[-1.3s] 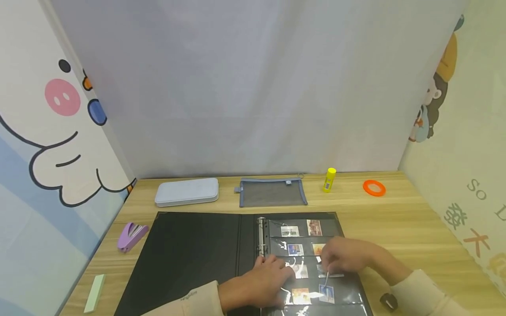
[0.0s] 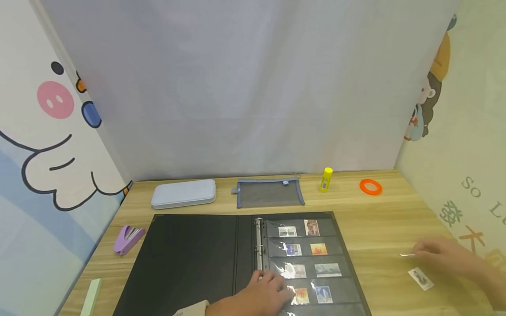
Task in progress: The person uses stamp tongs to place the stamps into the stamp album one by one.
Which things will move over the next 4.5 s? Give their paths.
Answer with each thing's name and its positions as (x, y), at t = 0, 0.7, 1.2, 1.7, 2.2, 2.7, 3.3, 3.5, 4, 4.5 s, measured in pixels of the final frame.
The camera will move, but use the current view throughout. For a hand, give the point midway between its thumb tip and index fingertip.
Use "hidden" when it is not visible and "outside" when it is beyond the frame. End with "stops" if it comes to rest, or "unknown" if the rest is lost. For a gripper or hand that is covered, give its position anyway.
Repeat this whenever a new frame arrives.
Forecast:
metal stamp tongs: (408, 255) (434, 271) (414, 261) (346, 260) (313, 282) (310, 297) (311, 302) (313, 301) (310, 303) hidden
white stamp with gray picture: (421, 278) (421, 278) (403, 269) (339, 271) (312, 300) hidden hidden hidden hidden hidden
right hand: (402, 248) (426, 262) (407, 253) (343, 250) (312, 269) (306, 285) (308, 287) (310, 283) (307, 289) unknown

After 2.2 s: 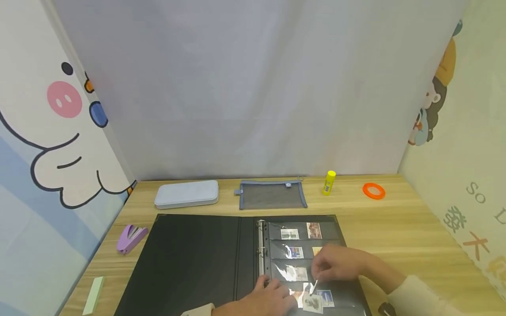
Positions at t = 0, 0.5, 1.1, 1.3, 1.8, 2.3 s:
metal stamp tongs: (315, 285) (312, 300) (312, 306) (314, 304) (312, 306) hidden
right hand: (313, 272) (308, 288) (309, 290) (311, 286) (308, 291) unknown

